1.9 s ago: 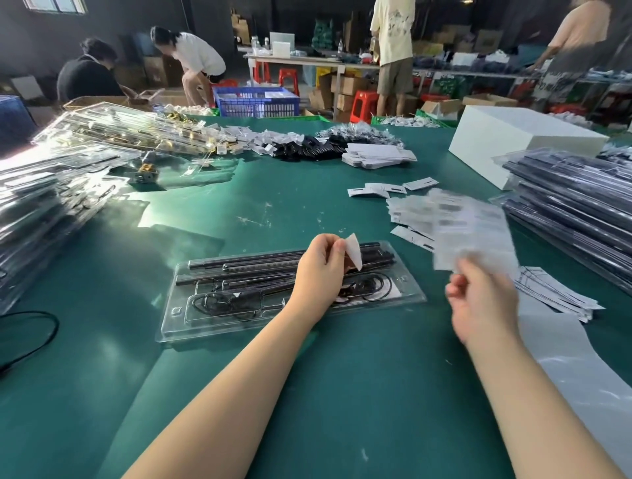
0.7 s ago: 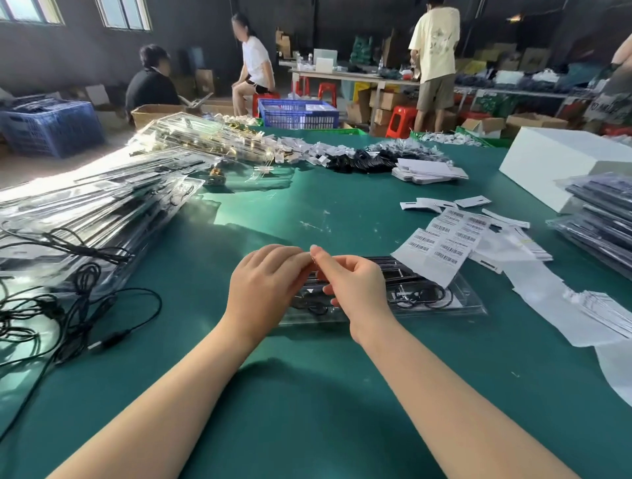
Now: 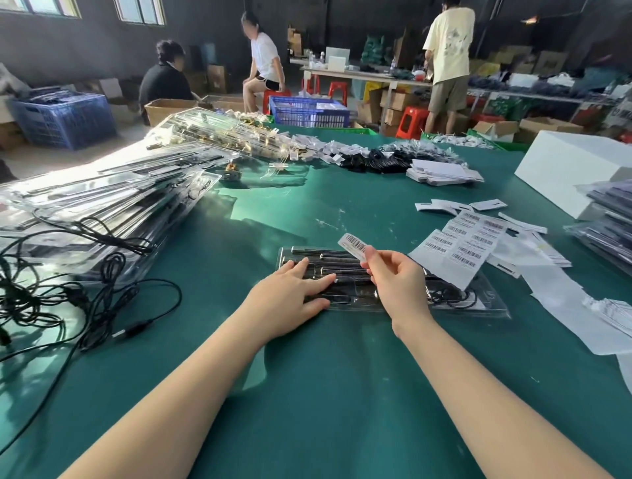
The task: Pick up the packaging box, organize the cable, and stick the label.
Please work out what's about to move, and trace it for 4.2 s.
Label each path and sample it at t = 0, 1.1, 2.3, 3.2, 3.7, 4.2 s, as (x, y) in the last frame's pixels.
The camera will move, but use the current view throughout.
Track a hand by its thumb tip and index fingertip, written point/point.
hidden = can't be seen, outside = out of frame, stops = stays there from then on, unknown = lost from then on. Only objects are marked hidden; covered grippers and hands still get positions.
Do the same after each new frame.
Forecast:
clear blister pack with dark rods: (385, 281) (385, 281) (391, 282) (368, 241) (411, 224) hidden
small barcode label: (354, 246) (324, 281) (320, 283) hidden hidden hidden
left hand: (328, 298)/(337, 273) (314, 275)/(305, 287) (334, 303)/(338, 270) (321, 239)/(343, 251) (417, 244)/(412, 245) unknown
right hand: (368, 245)/(364, 258) (331, 273)/(341, 284) (470, 288)/(486, 293) (419, 282)/(383, 261) (471, 258)/(458, 256) unknown

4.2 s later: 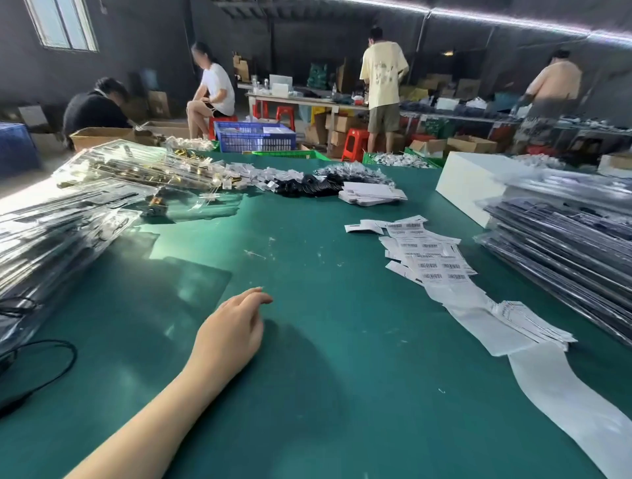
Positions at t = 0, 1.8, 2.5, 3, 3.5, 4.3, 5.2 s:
clear blister pack with dark rods: hidden hidden hidden (272, 191) (210, 241) (244, 299) (244, 299)
black USB cable: (14, 307) (14, 307) (153, 308) (233, 308) (364, 276) (336, 295) (359, 313)

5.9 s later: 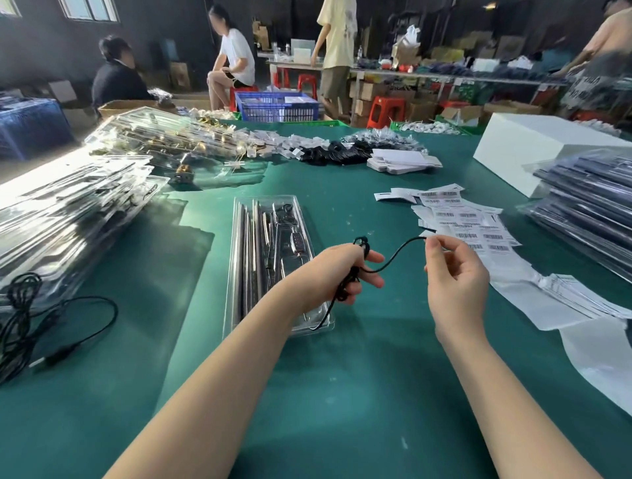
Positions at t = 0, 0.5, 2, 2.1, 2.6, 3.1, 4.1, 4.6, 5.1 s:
black USB cable: (353, 269) (329, 240) (377, 263) (380, 263) (401, 262) (446, 228) (349, 256) (323, 250) (320, 250)
left hand: (364, 259)/(380, 263) (326, 204)/(343, 216) (376, 231)/(390, 277) (376, 232)/(392, 264) (350, 210)/(349, 230) (356, 276)/(354, 255) (338, 239)/(346, 235) (318, 242)/(324, 225) (316, 237)/(314, 216)
right hand: (432, 236)/(427, 245) (386, 262)/(385, 272) (370, 260)/(381, 265) (371, 261)/(384, 261) (400, 247)/(389, 256) (454, 215)/(441, 223) (345, 249)/(350, 266) (332, 248)/(334, 258) (340, 256)/(334, 253)

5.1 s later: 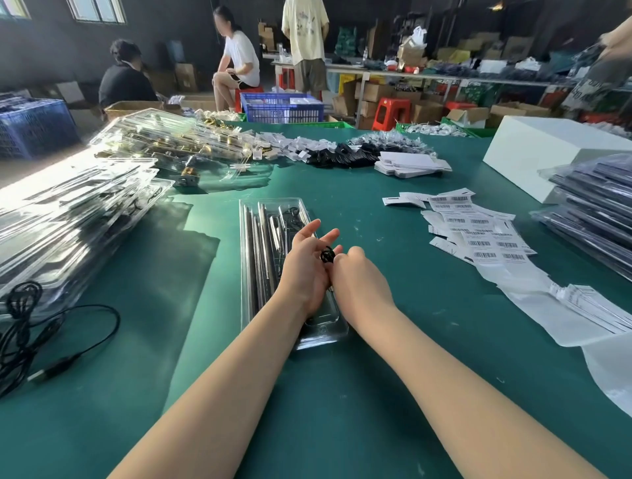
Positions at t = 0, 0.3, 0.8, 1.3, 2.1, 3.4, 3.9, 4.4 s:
clear blister pack with dark rods: (285, 268) (285, 268) (285, 268) (285, 268) (283, 269) (301, 258) stops
black USB cable: (329, 259) (338, 265) (337, 268) (342, 269) (338, 284) (326, 275) stops
left hand: (325, 246)/(324, 224) (347, 245)/(349, 231) (336, 246)/(340, 232) (339, 329)/(324, 288) (310, 313)/(296, 328) (332, 331)/(337, 288) (336, 337)/(328, 304) (345, 329)/(328, 305)
right hand: (350, 266)/(344, 262) (349, 253)/(345, 267) (351, 281)/(351, 284) (341, 253)/(339, 272) (321, 271)/(329, 279) (353, 284)/(342, 283) (496, 251)/(490, 241) (474, 254)/(462, 255)

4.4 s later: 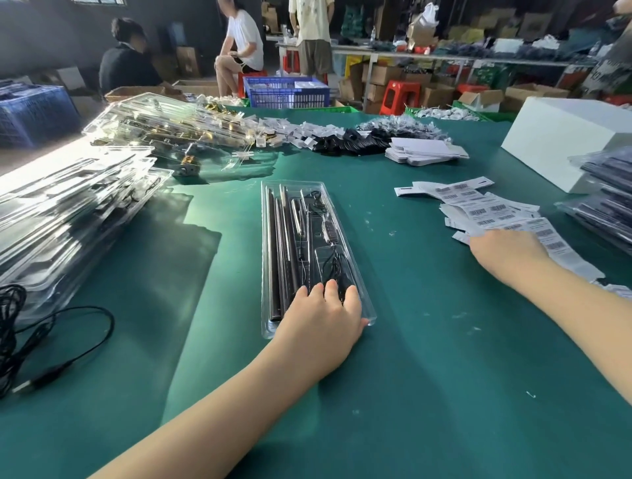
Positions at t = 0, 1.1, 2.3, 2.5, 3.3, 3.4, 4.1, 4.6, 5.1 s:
clear blister pack with dark rods: (309, 252) (306, 248) (306, 252) (308, 252) (314, 252) (314, 253) (317, 259) (323, 254) (330, 250)
small white paper card: hidden (374, 281) (338, 268) (334, 267) (337, 272) (338, 273) (342, 274) (347, 270) (358, 271)
left hand: (355, 328)/(337, 303) (323, 313)/(328, 309) (332, 308)/(332, 313) (364, 319)/(345, 282) (348, 324)/(341, 305) (349, 322)/(340, 310) (366, 319)/(345, 295) (369, 314)/(347, 312) (345, 310)/(343, 321)
right hand: (494, 248)/(480, 248) (363, 269)/(370, 269) (345, 258)/(340, 252) (360, 270)/(356, 255) (345, 245)/(354, 266) (346, 246)/(355, 263) (351, 234)/(356, 256) (361, 240)/(367, 260) (363, 240)/(366, 263)

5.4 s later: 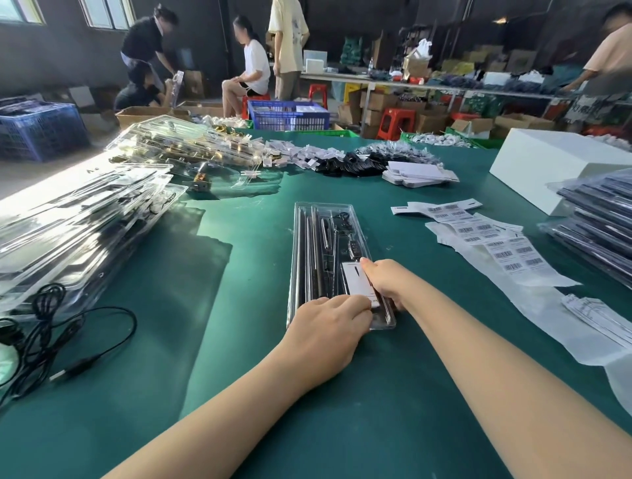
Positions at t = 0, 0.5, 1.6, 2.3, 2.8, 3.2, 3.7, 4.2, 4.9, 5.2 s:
sheet of barcode labels: (494, 244) (494, 244) (494, 244) (494, 244) (494, 244) (494, 244) (494, 244) (496, 238) (482, 257) (500, 262)
clear blister pack with dark rods: (334, 264) (338, 271) (341, 259) (351, 257) (314, 248) (327, 292) (342, 295) stops
black USB cable: hidden hidden hidden hidden hidden (382, 298) (410, 298) (410, 298) hidden hidden
small white paper card: (359, 284) (368, 292) (374, 280) (382, 268) (389, 280) (395, 289) (430, 293) stops
left hand: (353, 333)/(357, 330) (374, 358)/(371, 354) (395, 363)/(378, 358) (396, 327)/(390, 327) (348, 286)/(341, 238) (362, 309)/(369, 280) (362, 304)/(370, 283) (360, 308)/(379, 292) (486, 283)/(487, 266) (490, 286)/(489, 274)
right hand: (364, 255)/(371, 278) (382, 321)/(400, 330) (408, 341)/(405, 322) (378, 250)/(374, 273) (383, 254)/(370, 244) (396, 277)/(388, 255) (536, 253)/(575, 266) (525, 266)/(526, 260) (458, 310)/(459, 286) (487, 282)/(480, 281)

